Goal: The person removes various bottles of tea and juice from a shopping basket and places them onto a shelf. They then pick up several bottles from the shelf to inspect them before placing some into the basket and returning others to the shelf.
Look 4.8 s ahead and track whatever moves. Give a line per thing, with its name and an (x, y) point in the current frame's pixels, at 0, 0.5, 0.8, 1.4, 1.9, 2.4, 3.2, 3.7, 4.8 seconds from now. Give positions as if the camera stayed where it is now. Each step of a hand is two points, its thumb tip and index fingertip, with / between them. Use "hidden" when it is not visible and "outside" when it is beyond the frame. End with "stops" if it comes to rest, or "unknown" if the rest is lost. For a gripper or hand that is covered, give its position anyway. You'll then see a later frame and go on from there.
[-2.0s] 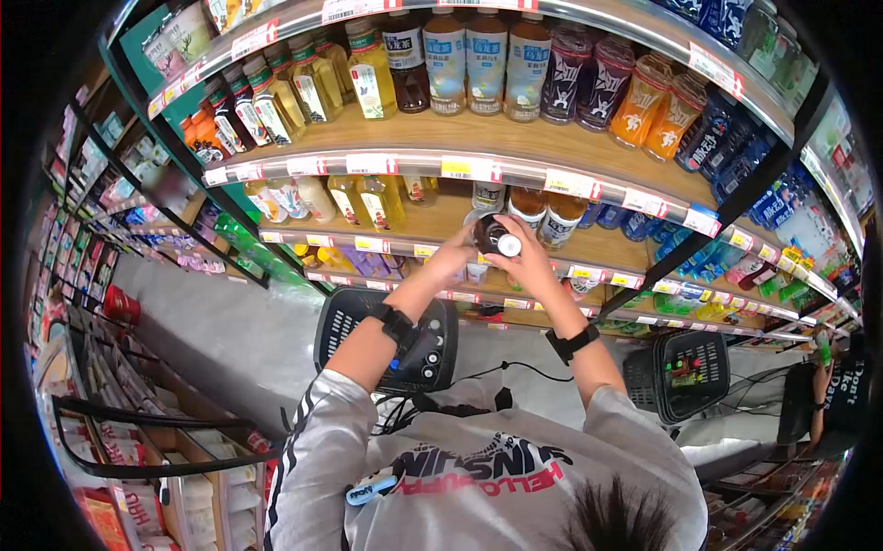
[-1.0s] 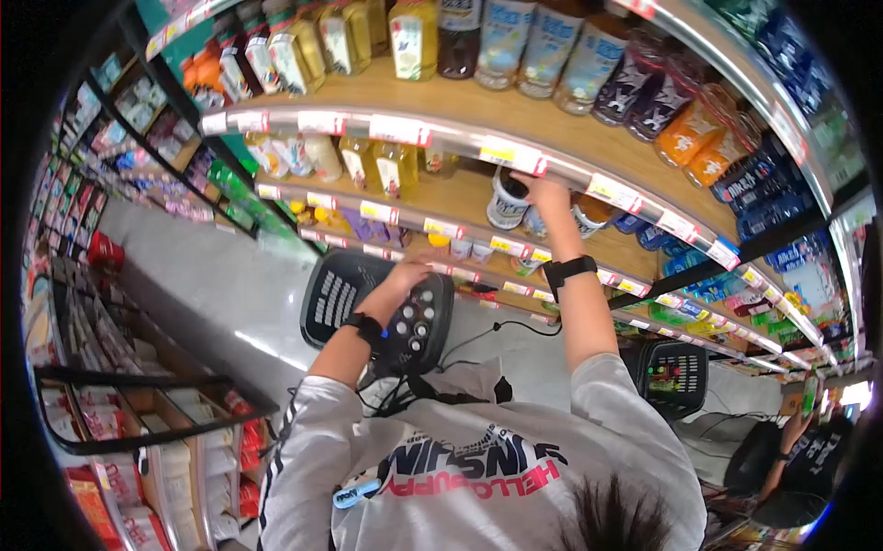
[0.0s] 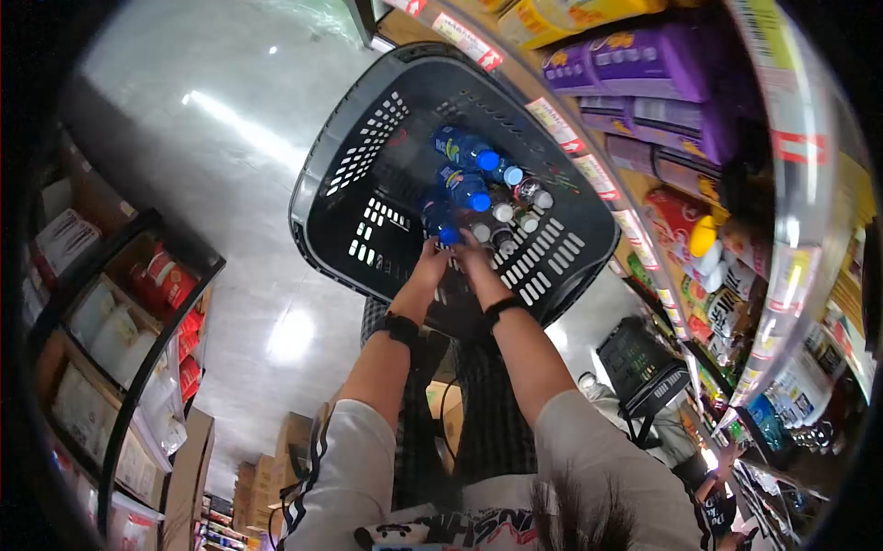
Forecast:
blue Mizone bottle with peach label: (440, 220) (443, 251) (521, 409) outside outside outside (720, 514) (767, 451) (777, 404)
left hand: (453, 249)/(440, 236) (425, 241)/(418, 232) (469, 336)/(497, 334) outside outside outside (738, 519)/(724, 517) (764, 476)/(763, 457) (575, 497)/(588, 476)
right hand: (452, 244)/(454, 232) (442, 272)/(447, 256) (560, 535)/(559, 528) unknown

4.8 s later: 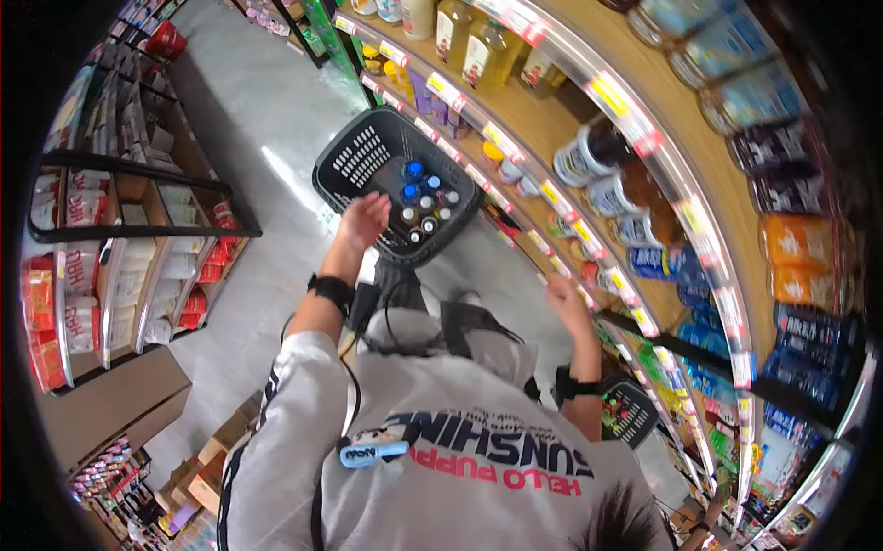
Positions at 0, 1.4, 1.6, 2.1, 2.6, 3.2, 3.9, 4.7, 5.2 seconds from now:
blue Mizone bottle with peach label: (408, 193) (376, 164) (366, 174) (409, 283) (640, 418) (699, 396) (691, 308) hidden hidden
left hand: (365, 199)/(375, 195) (367, 180)/(372, 185) (359, 156)/(377, 161) (367, 237)/(391, 245) (585, 362)/(587, 320) (651, 376)/(657, 362) (653, 335)/(664, 301) (411, 218)/(416, 218) (399, 172)/(402, 174)
right hand: (547, 291)/(551, 278) (376, 173)/(382, 166) (359, 175)/(363, 162) (437, 320)/(453, 287) (686, 438)/(704, 426) (699, 396)/(716, 400) (713, 306)/(722, 303) (478, 251)/(477, 248) (412, 158)/(420, 154)

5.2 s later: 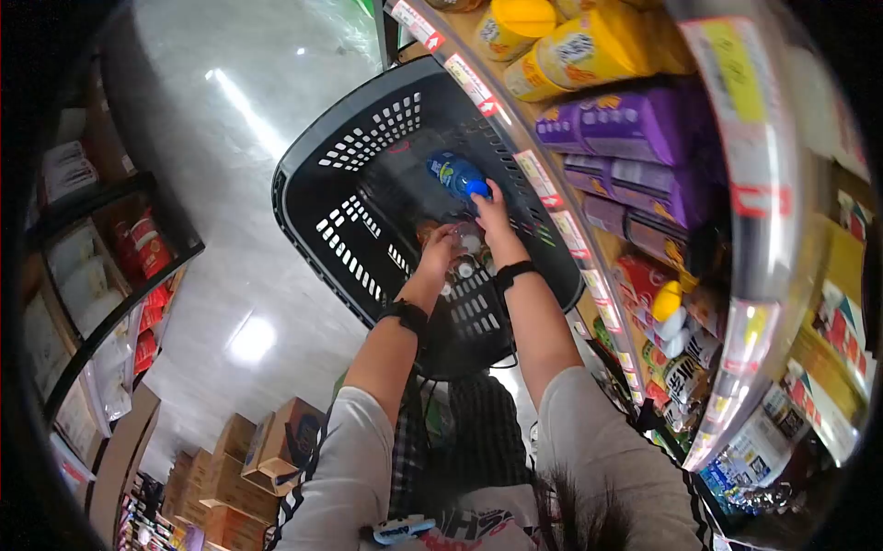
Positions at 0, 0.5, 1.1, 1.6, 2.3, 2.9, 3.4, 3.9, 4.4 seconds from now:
blue Mizone bottle with peach label: hidden hidden hidden (726, 513) (726, 513) (726, 513) (726, 513) (728, 495) (724, 515)
blue Mizone bottle with lime label: (458, 176) (456, 206) (619, 524) outside (715, 525) (718, 501) stops
left hand: (456, 234)/(453, 225) (419, 236)/(418, 225) outside/(607, 523) outside/(642, 536) (695, 532)/(697, 518) (683, 531)/(685, 515) outside/(700, 542) outside/(698, 543) (721, 533)/(737, 510)
right hand: (473, 192)/(484, 180) (464, 223)/(471, 210) outside outside (710, 540)/(720, 540) (737, 508)/(742, 506) (735, 508)/(738, 504) (749, 491)/(752, 485) (746, 514)/(749, 506)

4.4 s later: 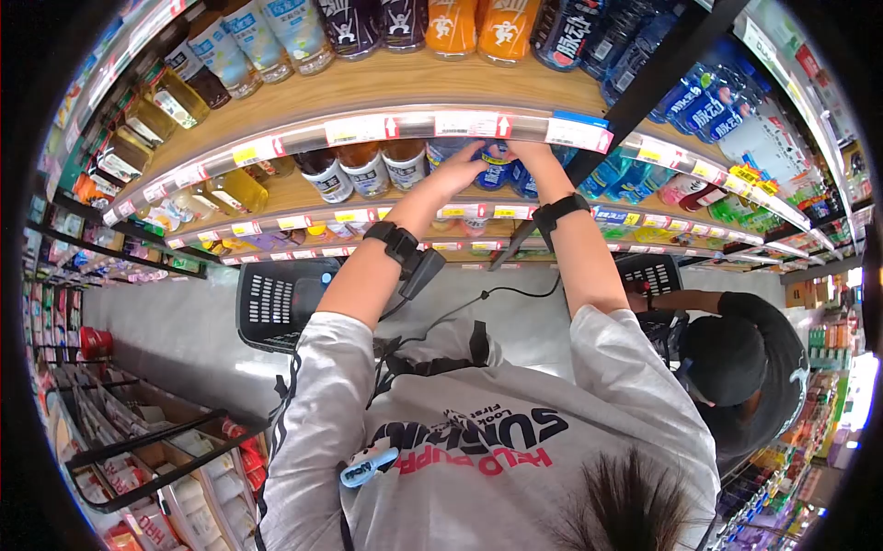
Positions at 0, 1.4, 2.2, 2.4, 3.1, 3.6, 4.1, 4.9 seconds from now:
blue Mizone bottle with lime label: (527, 176) (543, 165) stops
orange drink bottle with white cap: hidden hidden (325, 316) (325, 316) (325, 316) (318, 312) (278, 316) (272, 293)
left hand: (491, 166)/(485, 143) (446, 214)/(452, 210) (359, 266)/(368, 259) (342, 288)/(351, 282) (305, 316)/(309, 315) (308, 314)/(315, 309) (279, 326)/(288, 326) (279, 365)/(260, 275)
right hand: (497, 120)/(500, 118) (513, 191)/(525, 184) (443, 284)/(441, 281) (423, 304)/(425, 303) (322, 319)/(323, 315) (321, 320)/(321, 318) (283, 332)/(280, 315) (249, 273)/(249, 238)

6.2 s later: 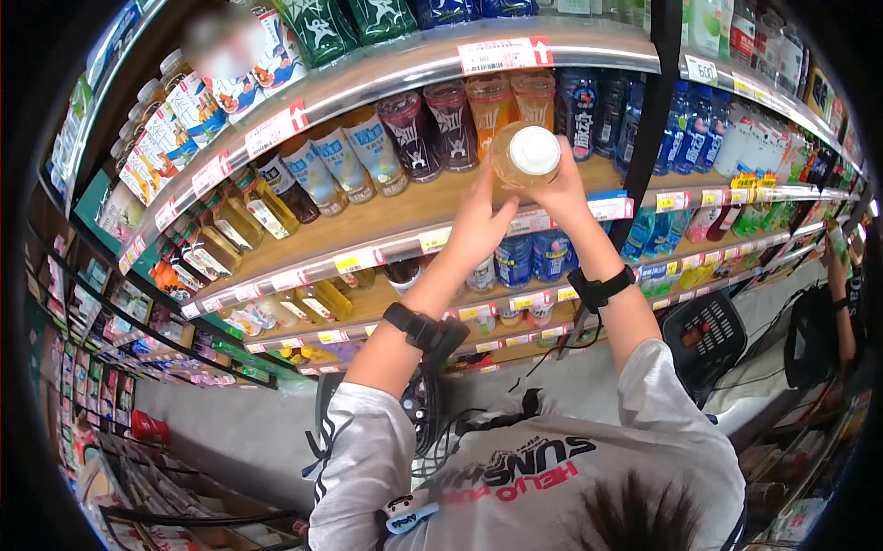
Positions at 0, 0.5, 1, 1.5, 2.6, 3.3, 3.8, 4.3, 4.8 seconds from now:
orange drink bottle with white cap: (526, 157) (508, 135) stops
tea bottle with light blue label: (420, 428) (420, 428) (420, 428) (420, 428) (420, 428) (420, 428) (420, 428) (402, 427) (338, 429)
left hand: (513, 206)/(489, 154) (510, 197)/(486, 158) (490, 238)/(483, 202) (348, 307)/(360, 284) (319, 339)/(331, 324) (383, 426)/(388, 424) (407, 433)/(411, 433) (396, 432)/(406, 436) (329, 424)/(342, 416)
right hand: (510, 185)/(533, 136) (504, 157)/(516, 121) (511, 147)/(534, 123) (321, 366)/(315, 355) (337, 478)/(357, 461) (416, 414)/(426, 417) (418, 432)/(419, 426) (405, 428)/(410, 428) (332, 440)/(319, 425)

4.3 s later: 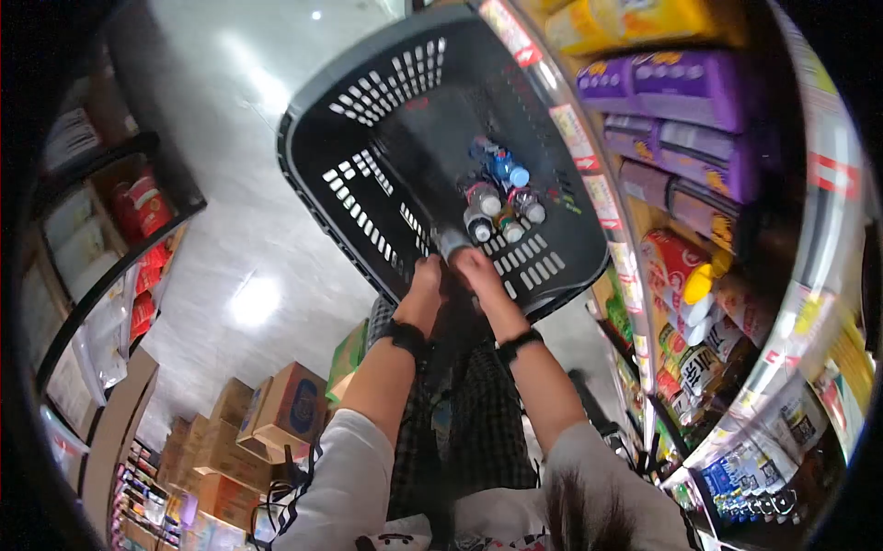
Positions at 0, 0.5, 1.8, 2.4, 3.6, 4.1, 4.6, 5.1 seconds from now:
tea bottle with light blue label: (450, 244) outside hidden hidden hidden hidden hidden hidden
dark tea bottle with white label: (477, 225) (477, 225) (477, 225) (477, 225) (477, 225) (477, 224) (475, 247) (570, 479)
left hand: (437, 252)/(436, 258) outside/(545, 514) unknown
right hand: (455, 259)/(457, 256) outside unknown

